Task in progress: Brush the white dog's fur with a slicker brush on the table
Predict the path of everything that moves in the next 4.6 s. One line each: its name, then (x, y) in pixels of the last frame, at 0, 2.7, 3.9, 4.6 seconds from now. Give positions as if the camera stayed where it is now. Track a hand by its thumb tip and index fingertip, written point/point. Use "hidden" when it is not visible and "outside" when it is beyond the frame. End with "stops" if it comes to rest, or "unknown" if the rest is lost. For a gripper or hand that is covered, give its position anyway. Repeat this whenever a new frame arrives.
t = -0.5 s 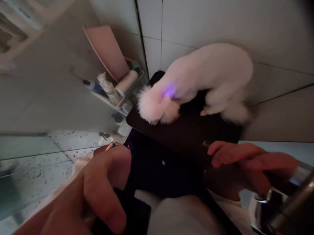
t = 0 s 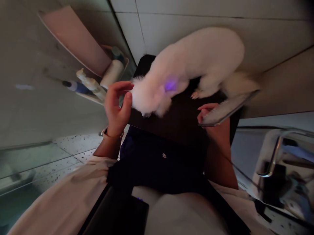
slicker brush: (223, 111) (149, 147) (177, 103) (191, 126)
left hand: (130, 91)/(131, 84) (144, 88)/(142, 93) (164, 97)/(171, 106) (177, 105)/(180, 109)
right hand: (200, 110)/(198, 111) (158, 146)/(164, 153) (172, 109)/(171, 115) (182, 136)/(185, 143)

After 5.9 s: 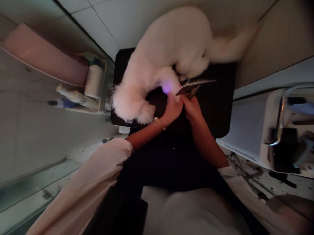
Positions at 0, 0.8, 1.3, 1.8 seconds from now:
slicker brush: (194, 86) (197, 82) (194, 92) (175, 88)
right hand: (180, 92)/(179, 97) (179, 88)/(178, 93) (177, 95)/(176, 93) (162, 95)/(165, 97)

